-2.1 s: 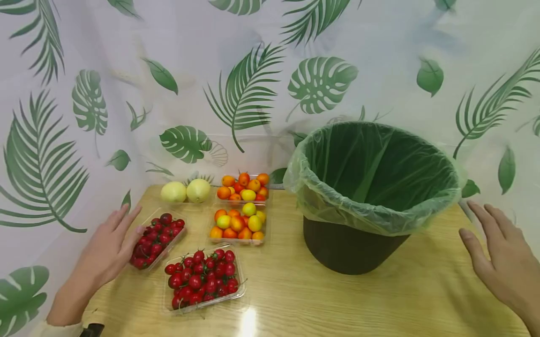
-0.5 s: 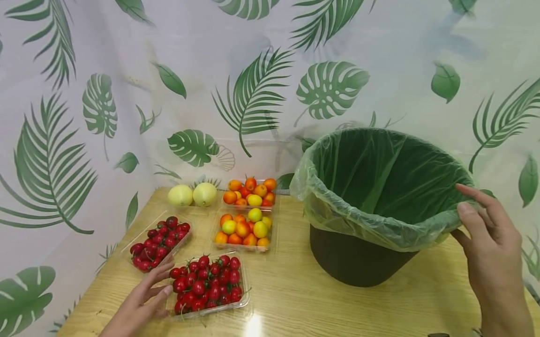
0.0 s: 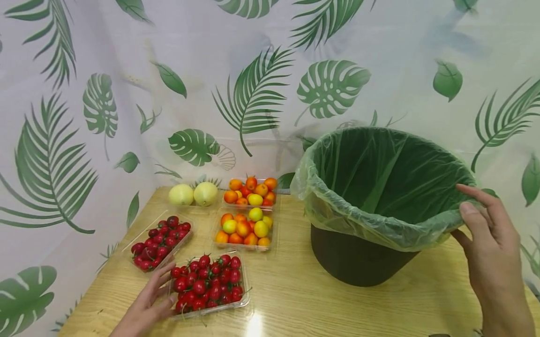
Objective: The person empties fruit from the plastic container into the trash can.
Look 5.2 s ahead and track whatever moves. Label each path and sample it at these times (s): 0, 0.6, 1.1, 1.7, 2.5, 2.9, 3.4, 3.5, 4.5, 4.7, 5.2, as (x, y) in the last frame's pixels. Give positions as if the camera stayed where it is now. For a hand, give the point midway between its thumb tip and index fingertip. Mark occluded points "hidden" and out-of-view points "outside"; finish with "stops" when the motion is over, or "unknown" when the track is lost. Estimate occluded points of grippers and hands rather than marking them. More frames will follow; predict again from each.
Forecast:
clear plastic tomato container: (209, 285) (207, 284) (207, 283) (208, 272) (212, 228) (210, 214) (221, 203) (223, 202) (241, 165) (247, 152) (275, 133)
left hand: (193, 269) (193, 266) (193, 263) (190, 251) (192, 216) (190, 205) (198, 193) (199, 191) (214, 157) (220, 145) (242, 127)

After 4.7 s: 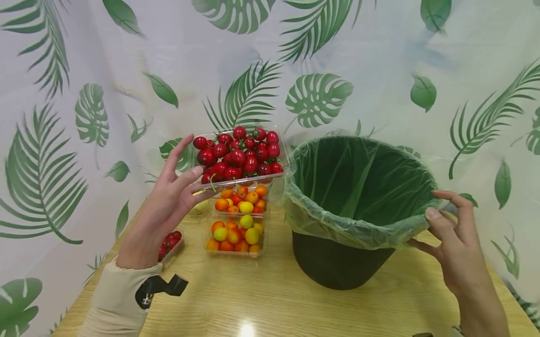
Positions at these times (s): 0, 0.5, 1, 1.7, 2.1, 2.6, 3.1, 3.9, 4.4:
clear plastic tomato container: (239, 159) (265, 141) (292, 140) (311, 141) (312, 145) (316, 147) (316, 144) (318, 140) (318, 138)
left hand: (212, 153) (234, 135) (261, 130) (288, 127) (295, 132) (305, 136) (310, 138) stops

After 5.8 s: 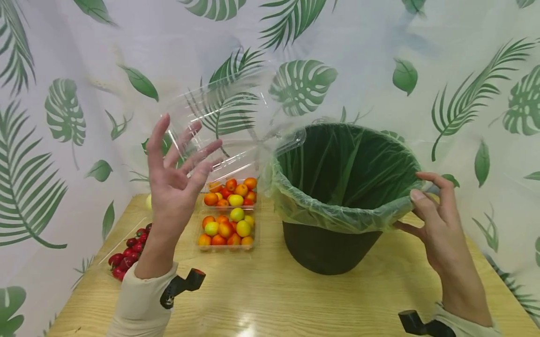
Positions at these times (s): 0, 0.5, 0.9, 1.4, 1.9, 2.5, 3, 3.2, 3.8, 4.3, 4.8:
clear plastic tomato container: (229, 126) (199, 166) (193, 212) (211, 269) (219, 289) (225, 287) stops
left hand: (205, 142) (171, 178) (172, 212) (192, 250) (201, 263) (203, 265) (191, 259) (177, 251) (133, 248) (136, 254) (134, 254)

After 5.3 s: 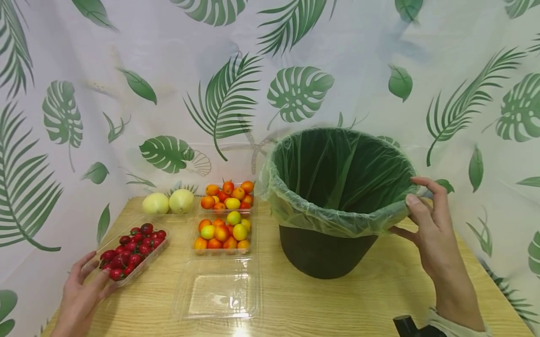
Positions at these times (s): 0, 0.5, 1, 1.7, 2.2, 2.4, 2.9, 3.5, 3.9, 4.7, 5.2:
clear plastic tomato container: (132, 253) (131, 254) (126, 254) (131, 236) (155, 214) (170, 208) (185, 196) (204, 175) (215, 160) (245, 135) (270, 131)
left hand: (126, 250) (122, 250) (117, 251) (119, 237) (139, 213) (152, 206) (163, 193) (180, 171) (190, 155) (219, 131) (250, 128)

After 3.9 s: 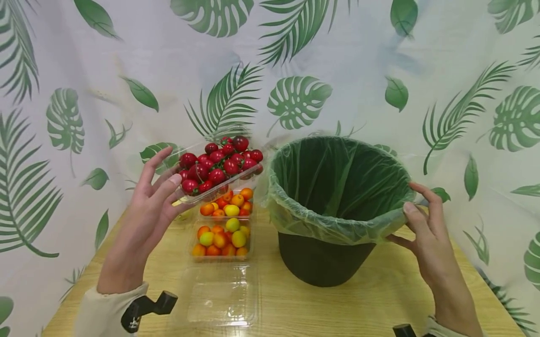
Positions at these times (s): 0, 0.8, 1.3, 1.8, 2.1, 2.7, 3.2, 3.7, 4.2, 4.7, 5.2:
clear plastic tomato container: (217, 167) (246, 143) (271, 139) (290, 145) (294, 147) (303, 151) (304, 151) stops
left hand: (192, 162) (221, 138) (251, 135) (274, 141) (281, 145) (294, 152) (300, 156) (303, 158) (305, 158) stops

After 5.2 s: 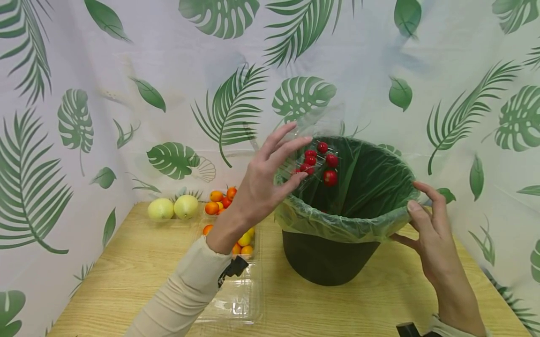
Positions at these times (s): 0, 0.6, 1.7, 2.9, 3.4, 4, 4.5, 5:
clear plastic tomato container: (309, 146) (308, 145) (279, 138) (177, 192) (154, 228) (139, 247) (135, 260) (136, 267)
left hand: (313, 158) (314, 160) (264, 148) (162, 203) (144, 225) (133, 243) (132, 253) (131, 262)

